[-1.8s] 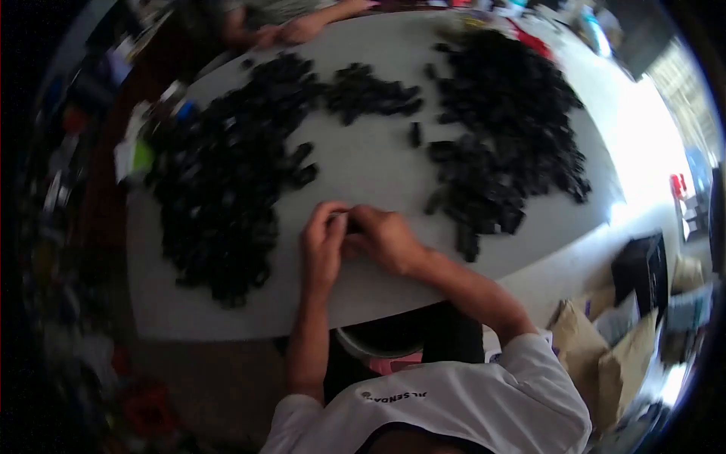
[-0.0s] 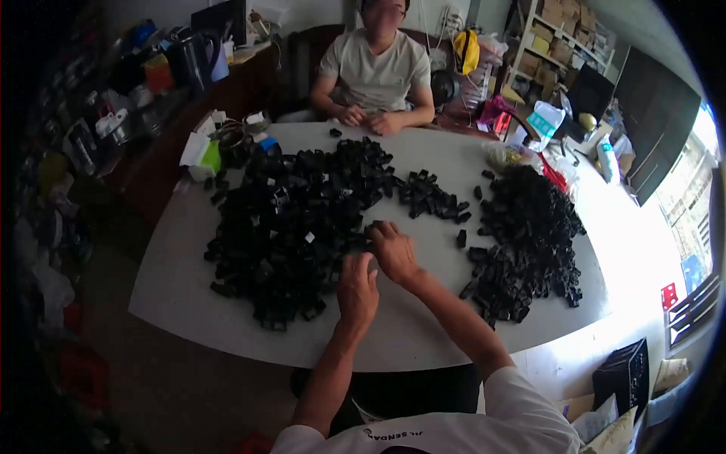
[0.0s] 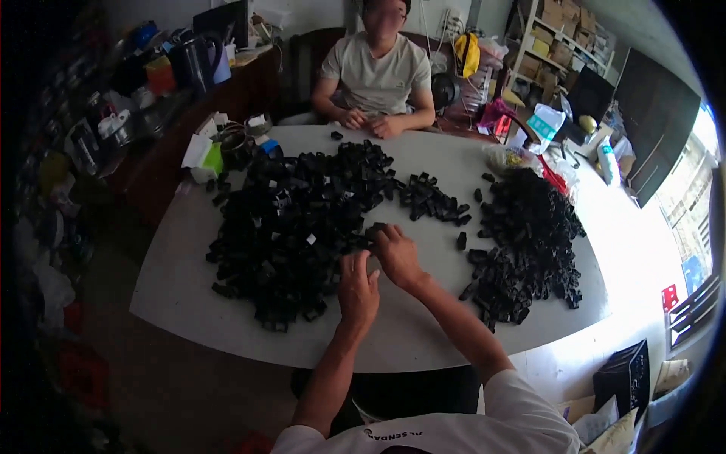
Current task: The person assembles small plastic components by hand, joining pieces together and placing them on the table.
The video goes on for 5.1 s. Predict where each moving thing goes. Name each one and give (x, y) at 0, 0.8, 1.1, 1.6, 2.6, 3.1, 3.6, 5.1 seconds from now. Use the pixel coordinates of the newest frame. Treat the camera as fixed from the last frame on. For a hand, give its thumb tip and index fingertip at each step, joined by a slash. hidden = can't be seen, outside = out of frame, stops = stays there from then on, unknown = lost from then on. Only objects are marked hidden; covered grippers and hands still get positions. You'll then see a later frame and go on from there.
black plastic housing: hidden hidden (391, 283) (400, 297) (394, 283) (386, 288) (386, 286) hidden
black plastic insert: (462, 241) (462, 241) (462, 241) (447, 247) (406, 263) (406, 286) hidden hidden
left hand: (376, 272)/(368, 251) (387, 286)/(387, 272) (384, 282)/(380, 275) (400, 278)/(400, 288) (393, 273)/(398, 275) (396, 293)/(396, 284) (396, 289)/(396, 288) (377, 256)/(373, 237)
right hand: (377, 250)/(376, 240) (385, 298)/(386, 285) (390, 295)/(394, 274) (458, 237)/(468, 229) (418, 271)/(408, 265) (402, 292)/(400, 280) (400, 294)/(400, 287) (401, 395)/(399, 384)

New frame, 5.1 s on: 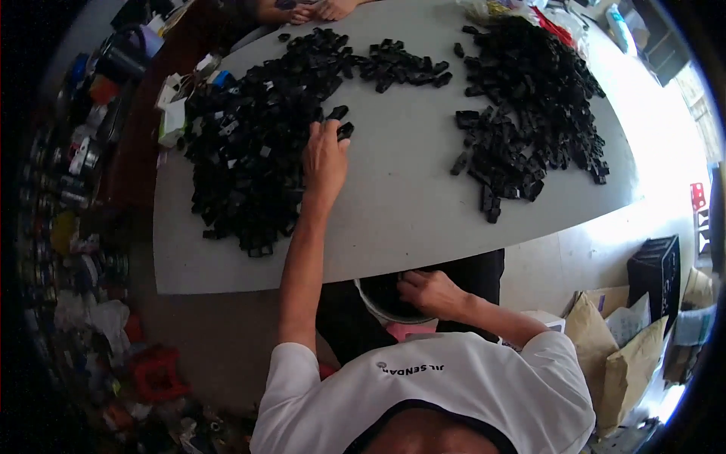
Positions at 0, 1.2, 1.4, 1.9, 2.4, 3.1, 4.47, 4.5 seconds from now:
black plastic housing: (345, 131) (363, 162) (360, 170) (369, 160) (375, 159) (378, 157) (377, 163) (376, 163)
black plastic insert: (466, 118) (466, 118) (466, 118) (434, 128) (390, 106) (384, 154) hidden hidden
left hand: (346, 143)/(336, 125) (360, 147)/(358, 149) (364, 151)/(364, 152) (377, 164)/(376, 149) (380, 170)/(382, 155) (382, 166)/(378, 148) stops
right hand: (407, 294)/(402, 283) (377, 149)/(358, 130) (476, 108)/(470, 101) (444, 126)/(438, 119) (403, 119)/(393, 102) (392, 142)/(394, 150) (392, 159)/(396, 162) (392, 160)/(396, 163)

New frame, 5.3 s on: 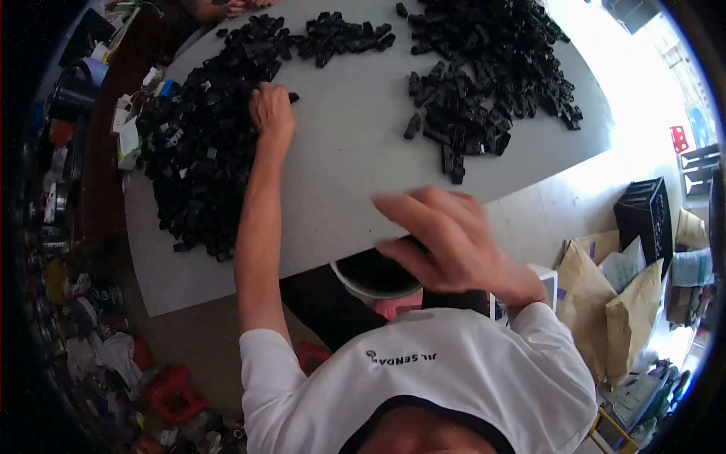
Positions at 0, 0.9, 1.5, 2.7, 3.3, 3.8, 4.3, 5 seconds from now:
black plastic insert: (413, 125) (374, 119) (338, 130) hidden hidden hidden hidden hidden
black plastic housing: hidden (275, 124) (275, 124) hidden (304, 144) (310, 146) (323, 148) (328, 157)
black plastic insert: hidden hidden hidden hidden hidden (364, 131) (363, 139) (341, 153)
left hand: (280, 105)/(276, 102) (323, 139)/(310, 120) (333, 140)/(319, 131) (297, 155)/(292, 123) (309, 149)/(301, 133) (321, 156)/(321, 149) (329, 154)/(317, 128) (334, 156)/(329, 138)
right hand: (382, 252)/(372, 222) (382, 137)/(388, 123) (340, 141)/(338, 126) (389, 277)/(383, 269) (420, 94)/(418, 86) (372, 148)/(365, 140) (366, 143)/(359, 134) (345, 160)/(333, 143)

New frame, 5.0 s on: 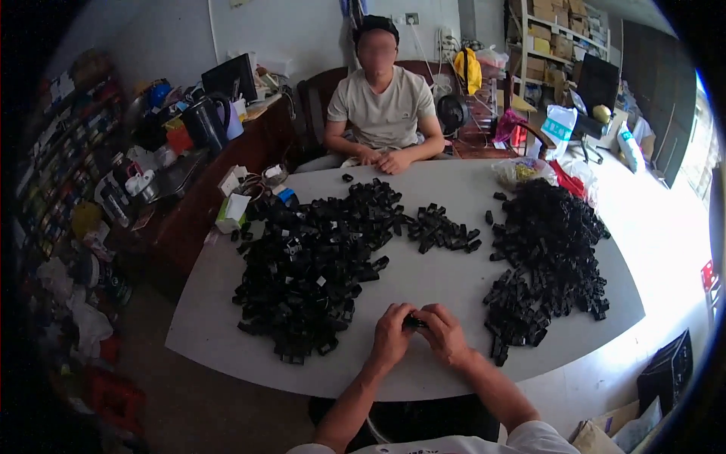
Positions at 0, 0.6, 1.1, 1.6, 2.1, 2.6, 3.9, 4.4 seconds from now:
black plastic insert: hidden hidden hidden hidden hidden hidden (481, 314) (453, 291)
left hand: (411, 324)/(413, 309) (415, 329)/(420, 315) (417, 329)/(420, 319) (414, 308)/(416, 310) (406, 312)/(402, 306) (389, 282)/(385, 266) (414, 314)/(409, 302) (414, 306)/(411, 301)
right hand: (421, 330)/(418, 315) (425, 330)/(422, 314) (423, 331)/(420, 315) (457, 260)/(489, 208) (415, 319)/(419, 325) (417, 416)/(419, 405) (481, 317)/(485, 307) (453, 301)/(454, 291)

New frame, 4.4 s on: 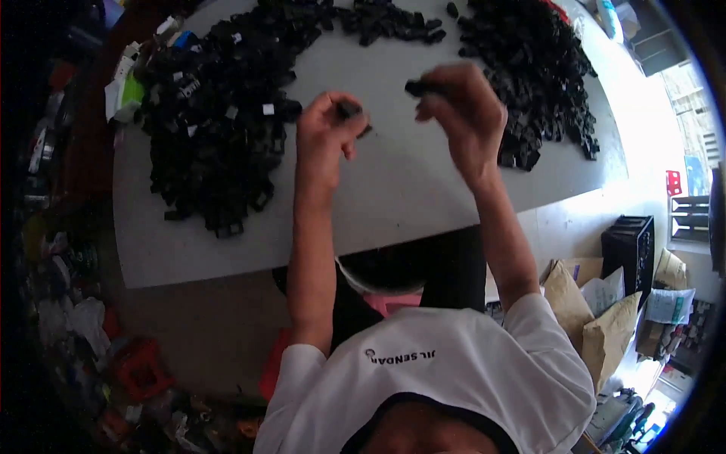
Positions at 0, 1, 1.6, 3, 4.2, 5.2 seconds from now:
black plastic housing: (347, 110) (359, 127) (372, 135) hidden hidden hidden
black plastic insert: (420, 87) (398, 129) (390, 132) hidden hidden hidden
black plastic housing: (364, 131) (364, 131) (364, 131) (351, 129) (359, 126) (364, 148)
black plastic insert: hidden hidden hidden (467, 140) (385, 130) hidden
left hand: (364, 114)/(358, 107) (363, 138)/(367, 120) (376, 147)/(383, 127) (347, 140)/(347, 124) (376, 142)/(366, 130) (363, 137)/(357, 134)
right hand: (421, 101)/(422, 87) (410, 136)/(402, 126) (389, 142)/(382, 127) (473, 158)/(472, 147) (377, 142)/(381, 126) (376, 149)/(379, 147)

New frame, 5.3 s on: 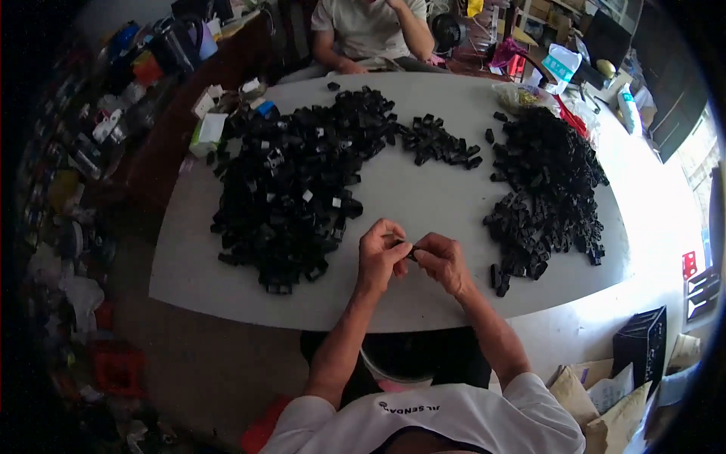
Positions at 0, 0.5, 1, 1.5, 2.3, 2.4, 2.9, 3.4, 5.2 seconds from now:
bunch of black plastic housings: hidden (327, 217) (327, 217) (311, 226) (378, 223) (392, 211) (408, 215) (407, 221) (407, 238)
bunch of black plastic inserts: hidden (508, 218) (508, 218) (508, 218) (508, 218) (506, 218) (497, 217) (481, 223) (481, 223)
left hand: (407, 239)/(403, 233) (409, 233)/(409, 225) (411, 240)/(411, 235) (442, 265)/(443, 251) (426, 277)/(428, 271) (419, 257)/(422, 245) (414, 244)/(418, 204) (415, 256)/(428, 227) (433, 287)/(438, 260)
right hand: (417, 252)/(418, 256) (424, 339)/(420, 332) (429, 355)/(411, 345) (301, 256)/(279, 231) (408, 221)/(403, 192) (459, 189)/(462, 164) (481, 186)/(482, 170) (473, 161)/(473, 143) (452, 281)/(455, 271)

